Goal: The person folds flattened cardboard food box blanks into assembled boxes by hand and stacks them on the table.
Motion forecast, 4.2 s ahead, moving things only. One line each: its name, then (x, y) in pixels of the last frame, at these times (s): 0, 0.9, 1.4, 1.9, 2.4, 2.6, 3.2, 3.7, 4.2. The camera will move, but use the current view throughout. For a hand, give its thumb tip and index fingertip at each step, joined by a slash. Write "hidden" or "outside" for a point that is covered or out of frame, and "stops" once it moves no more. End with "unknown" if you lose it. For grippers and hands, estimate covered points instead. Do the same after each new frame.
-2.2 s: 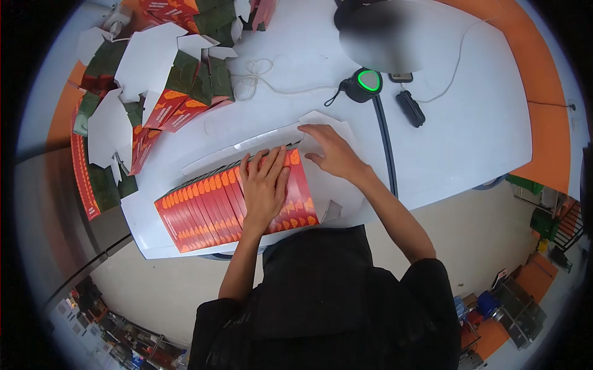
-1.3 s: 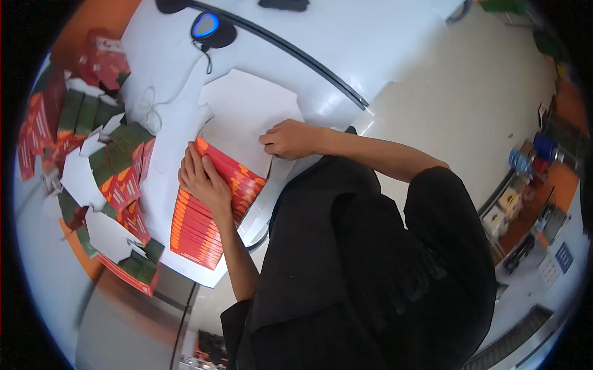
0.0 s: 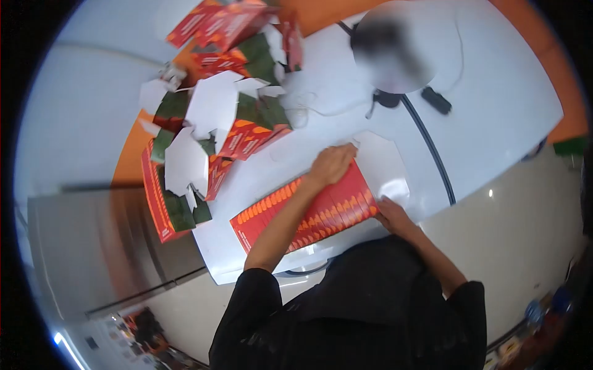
long stack of nested red food boxes: (306, 208) (292, 219) (309, 204) (306, 204) (318, 202) (320, 199) (319, 201) (320, 199) (325, 198)
red food box with white lid: (232, 116) (258, 93) (396, 164) (390, 174) (384, 173) (385, 174) (384, 181) (384, 183) (380, 179)
left hand: (349, 158)/(353, 153) (261, 149)/(277, 121) (333, 179)/(323, 152) (339, 183)/(327, 162) (338, 183)/(327, 160) (344, 174)/(334, 151) (354, 167)/(350, 148) stops
right hand: (372, 217)/(370, 211) (370, 199)/(373, 158) (383, 194)/(380, 185) (377, 203)/(371, 189) (386, 197)/(374, 199) (379, 156)/(372, 143) (363, 152)/(357, 147) (361, 155)/(357, 146) (363, 158)/(355, 144)

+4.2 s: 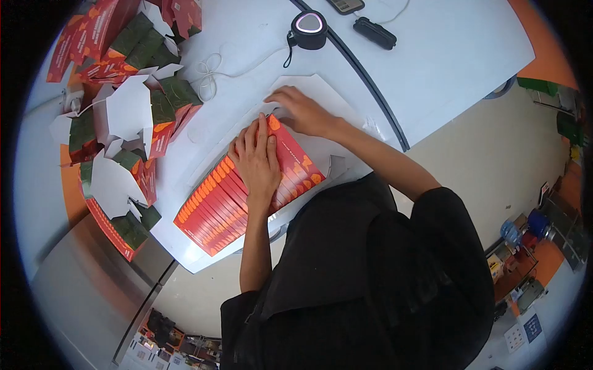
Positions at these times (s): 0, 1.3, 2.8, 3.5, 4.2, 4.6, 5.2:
long stack of nested red food boxes: (248, 185) (243, 194) (235, 193) (239, 194) (238, 191) (240, 192) (256, 189)
red food box with white lid: (148, 111) (148, 111) (313, 128) (327, 134) (336, 127) (329, 132) (321, 129)
left hand: (271, 137)/(262, 115) (277, 138)/(274, 115) (204, 225)/(182, 222) (223, 209)/(197, 201) (267, 164)/(247, 142) (268, 164)/(249, 141) (270, 163)/(252, 141)
right hand: (286, 120)/(272, 107) (321, 176)/(318, 172) (302, 164)/(294, 145) (312, 149)/(295, 147) (294, 110)/(291, 106) (302, 117)/(287, 104) (334, 166)/(333, 165)

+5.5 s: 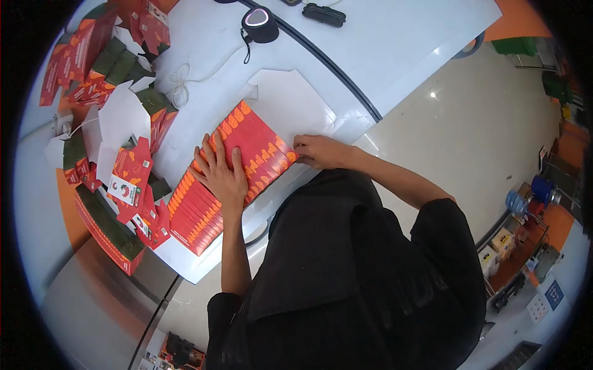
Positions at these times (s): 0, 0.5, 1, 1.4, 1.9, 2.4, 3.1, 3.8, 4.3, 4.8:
long stack of nested red food boxes: (230, 176) (223, 181) (217, 186) (211, 194) (212, 196) (206, 202) (201, 205) (200, 209) (204, 203) (196, 214)
right hand: (301, 161)/(296, 157) (306, 147)/(293, 142) (290, 177)/(283, 151) (286, 164)/(262, 138) (272, 154)/(255, 143) (257, 163)/(241, 154) (243, 172)/(225, 166) (230, 188)/(215, 181) (224, 195)/(206, 189) (213, 205)/(197, 200)

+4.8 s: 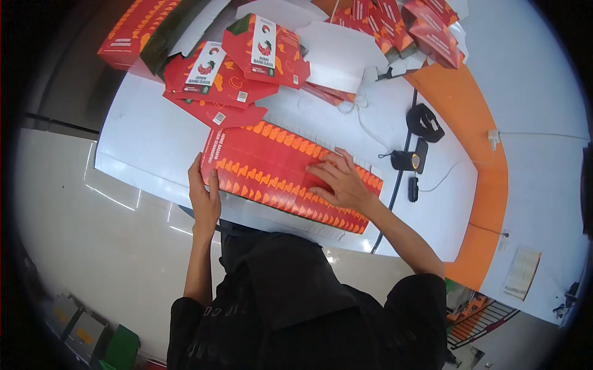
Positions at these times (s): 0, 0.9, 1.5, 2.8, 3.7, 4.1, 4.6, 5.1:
red food box with white lid and logo: (267, 51) (267, 51) (267, 51) (267, 51) (270, 42) (361, 8) (366, 228) (393, 242)
left hand: (212, 169)/(200, 154) (214, 167)/(201, 152) (214, 167)/(201, 152) (214, 167)/(202, 151) (210, 167)/(200, 151) (242, 160)/(190, 121) (371, 241)/(367, 190) (421, 234)/(414, 211)
right hand: (312, 192)/(311, 173) (296, 188)/(295, 169) (281, 185)/(276, 162) (248, 175)/(246, 152) (276, 77)/(272, 44) (413, 66)/(423, 52) (402, 259)/(421, 248) (396, 285)/(400, 263)

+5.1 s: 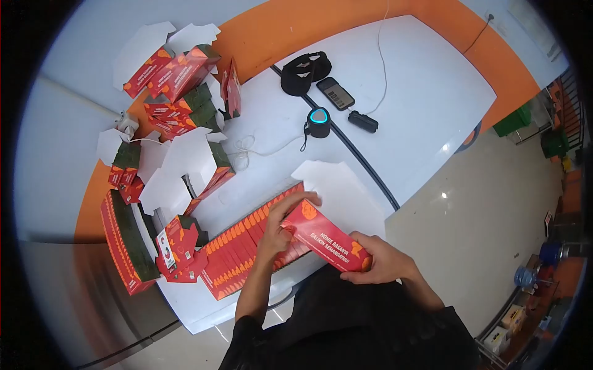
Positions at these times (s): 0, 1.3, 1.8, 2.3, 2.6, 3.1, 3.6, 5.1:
long stack of nested red food boxes: (255, 242) (275, 235) (276, 238) (277, 238) (277, 237) (275, 239) (275, 232) (294, 224)
red food box with white lid and logo: (329, 231) (338, 185) (340, 193) (339, 190) (334, 192) (333, 196) (336, 194) hidden
right hand: (344, 279)/(340, 249) (322, 194)/(316, 195) (318, 179)/(314, 175) (311, 181)/(304, 174) (354, 210)/(342, 207) (344, 227)/(342, 225) (341, 229)/(342, 222) (283, 152)/(280, 143)

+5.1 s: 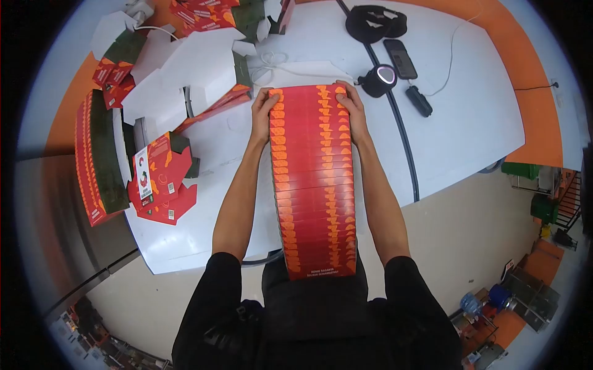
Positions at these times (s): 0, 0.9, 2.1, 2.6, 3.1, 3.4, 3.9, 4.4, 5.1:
long stack of nested red food boxes: (313, 180) (315, 180) (316, 176) (316, 180) (265, 227) (95, 281) (60, 184) (71, 176) (79, 165)
left hand: (275, 93)/(279, 91) (270, 107)/(274, 98) (268, 157)/(272, 139) (280, 191)/(272, 168) (247, 279)/(205, 220) (102, 302)/(87, 248) (44, 191)/(52, 177) (86, 242)/(84, 218) (84, 236)/(86, 215)
right hand: (337, 96)/(335, 84) (342, 105)/(342, 91) (344, 155)/(352, 131) (345, 174)/(351, 147) (328, 259)/(346, 195) (128, 346)/(107, 273) (46, 178)/(56, 135) (93, 230)/(74, 192) (146, 212)/(140, 174)

